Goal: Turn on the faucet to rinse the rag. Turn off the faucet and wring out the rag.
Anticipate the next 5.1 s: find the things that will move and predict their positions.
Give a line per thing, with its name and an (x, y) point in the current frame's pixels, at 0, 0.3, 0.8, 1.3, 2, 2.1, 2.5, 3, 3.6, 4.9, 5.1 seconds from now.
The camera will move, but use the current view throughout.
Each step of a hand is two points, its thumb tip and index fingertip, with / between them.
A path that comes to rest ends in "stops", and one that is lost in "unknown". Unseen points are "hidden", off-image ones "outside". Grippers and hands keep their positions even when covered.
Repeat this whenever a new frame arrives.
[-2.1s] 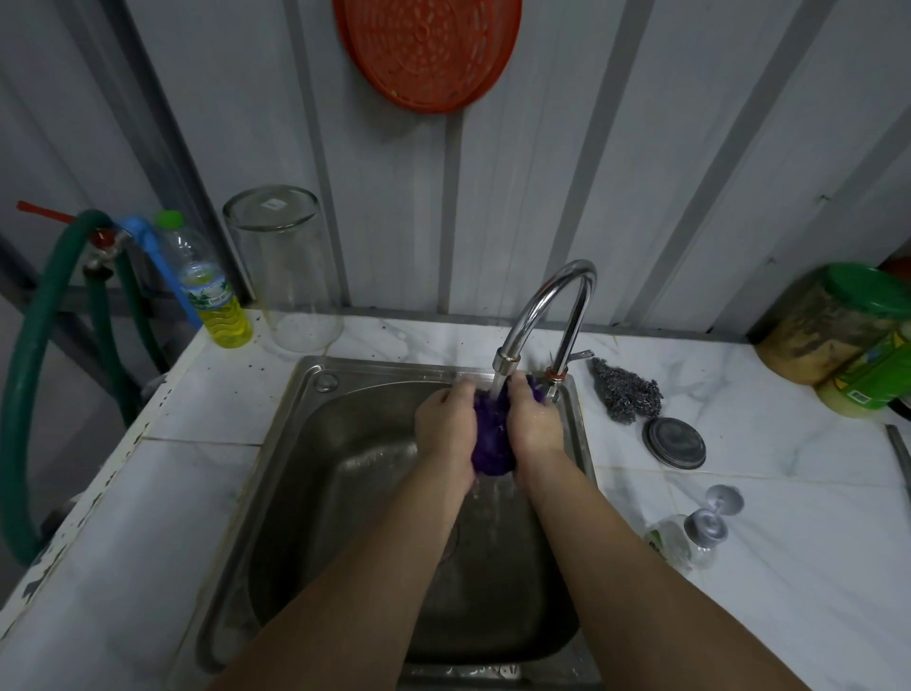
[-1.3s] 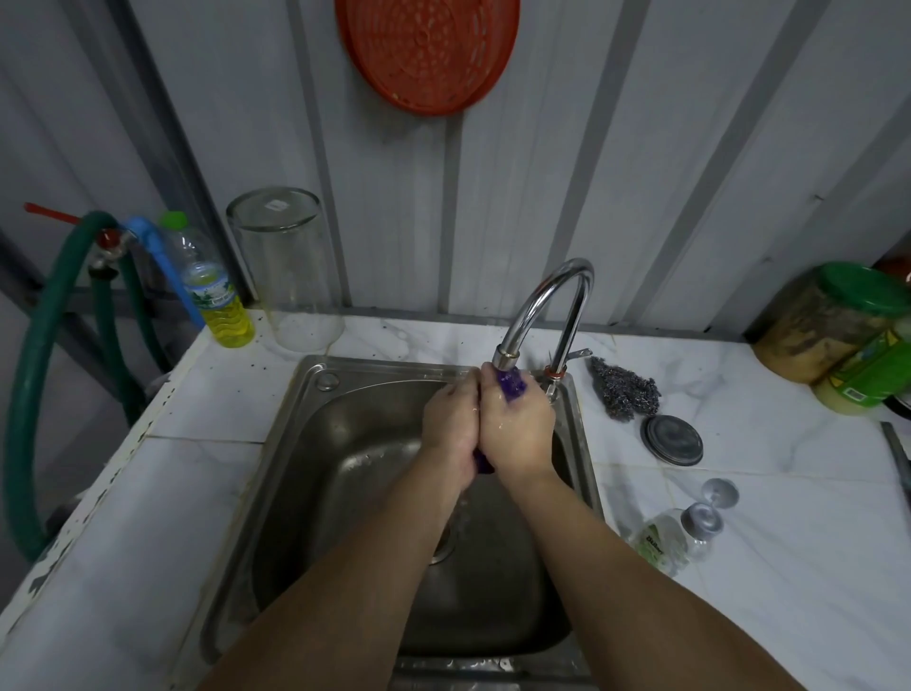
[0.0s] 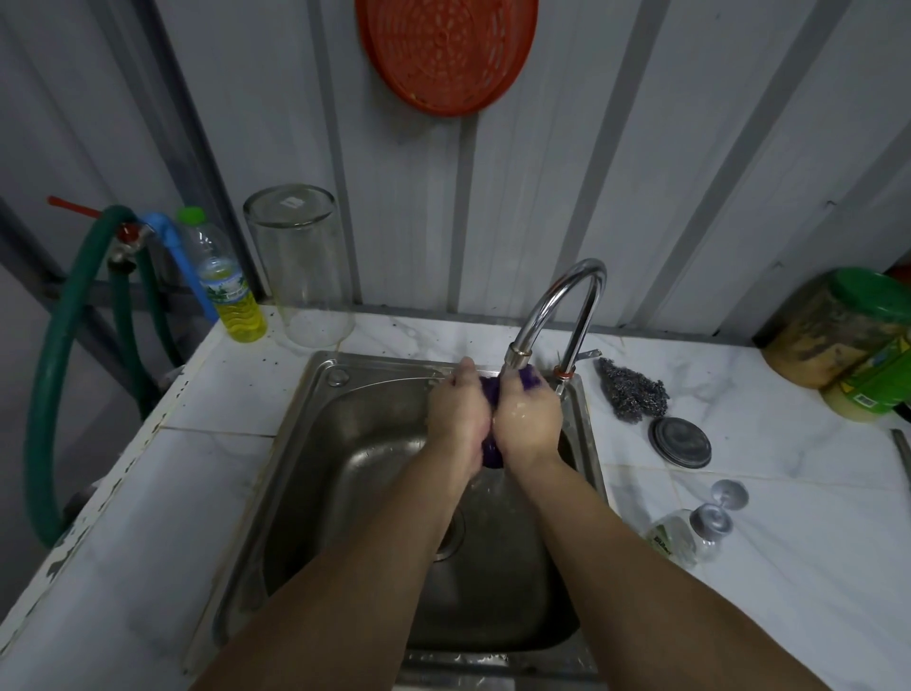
purple rag: (494, 417) (500, 423) (504, 413) (505, 428) (503, 432) (504, 425) (510, 435) (483, 424) (492, 450) (498, 461) (510, 473)
left hand: (467, 364)/(494, 387) (477, 373)/(499, 383) (485, 370)/(500, 382) (497, 367)/(514, 377) (477, 369)/(504, 392) (468, 372)/(491, 392) (484, 438)/(503, 455) (493, 412)/(502, 429) (508, 438)/(500, 437) (518, 435)/(527, 443) (528, 424)/(559, 449)
right hand: (509, 368)/(493, 389) (520, 379)/(493, 391) (483, 411)/(503, 376) (509, 382)/(490, 387) (527, 370)/(508, 395) (535, 369)/(521, 394) (542, 371)/(542, 378) (511, 474)/(478, 441) (606, 330)/(604, 339) (605, 348)/(583, 361) (560, 415)/(506, 413)

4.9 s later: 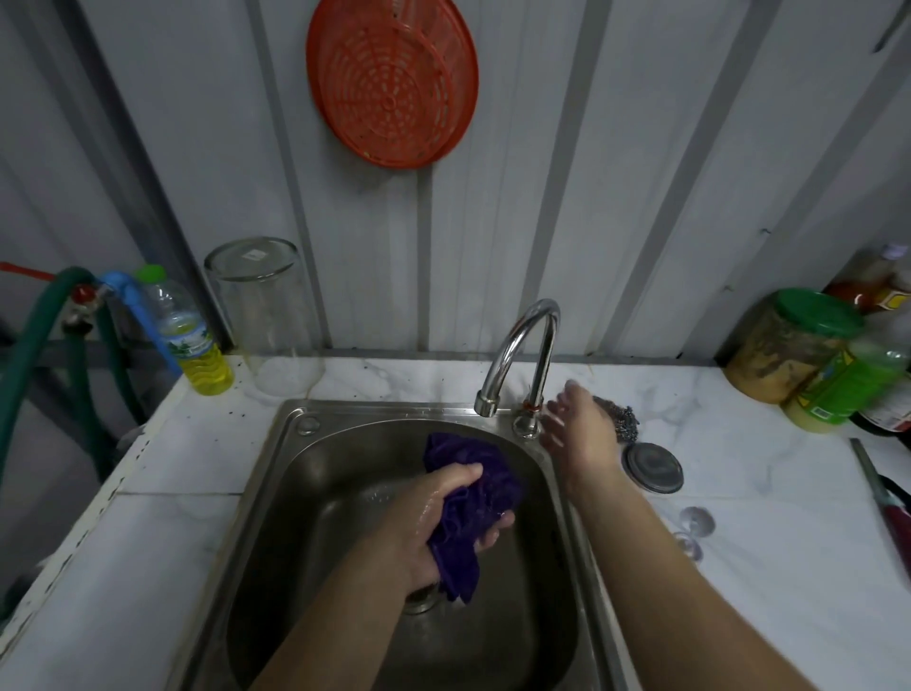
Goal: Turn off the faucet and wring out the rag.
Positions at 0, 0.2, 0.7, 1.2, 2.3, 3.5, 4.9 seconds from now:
purple rag: (468, 506) (479, 519) (485, 542) (484, 476) (486, 520) (475, 487) (462, 526)
left hand: (486, 477)/(497, 484) (494, 466)/(526, 489) (531, 507)/(516, 544) (497, 513)/(491, 510) (512, 535)/(504, 533) (455, 421)/(479, 455) (485, 447)/(469, 444)
right hand: (567, 381)/(549, 395) (522, 457)/(474, 455) (471, 468)/(493, 469) (460, 469)/(465, 472) (488, 437)/(470, 448) (510, 469)/(497, 451) (484, 480)/(484, 471)

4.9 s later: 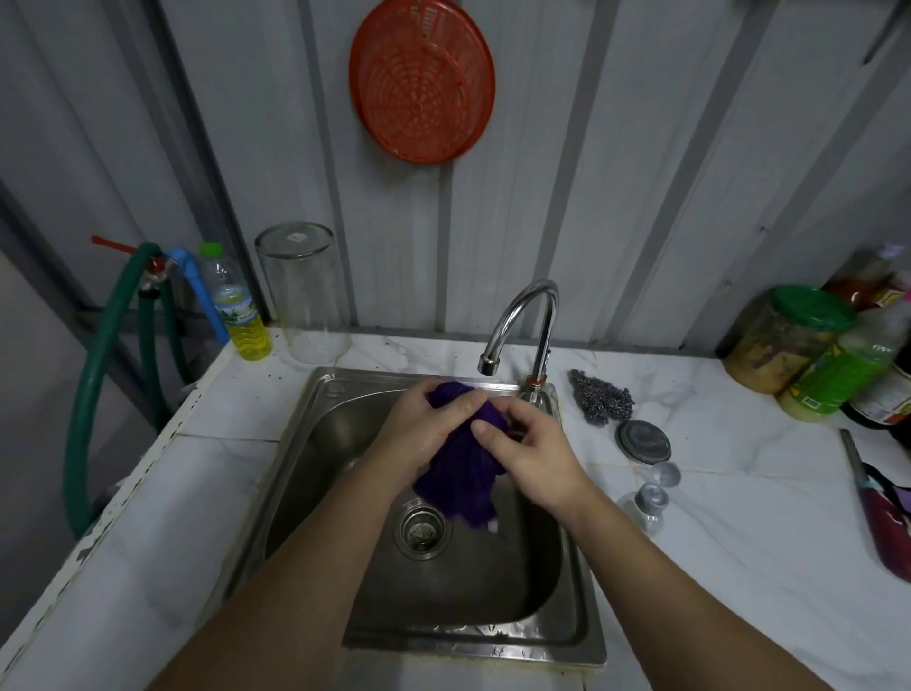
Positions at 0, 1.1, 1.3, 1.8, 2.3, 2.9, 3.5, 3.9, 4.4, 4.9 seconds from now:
purple rag: (461, 459) (500, 446) (501, 426) (468, 451) (474, 480) (501, 471) (494, 478) (483, 498) (505, 532) (659, 633)
left hand: (483, 395)/(471, 395) (491, 465)/(502, 442) (472, 433)/(479, 399) (469, 378)/(482, 339) (475, 446)/(487, 376) (478, 446)/(475, 421) (467, 431)/(455, 399) (484, 459)/(489, 447) (506, 462)/(508, 465) (619, 593)/(622, 564)
right hand: (481, 423)/(482, 416) (525, 327)/(513, 347) (542, 337)/(535, 341) (514, 429)/(505, 425) (514, 454)/(538, 451) (531, 420)/(537, 419) (513, 453)/(535, 396) (505, 503)/(498, 449) (558, 515)/(556, 480) (711, 622)/(710, 592)

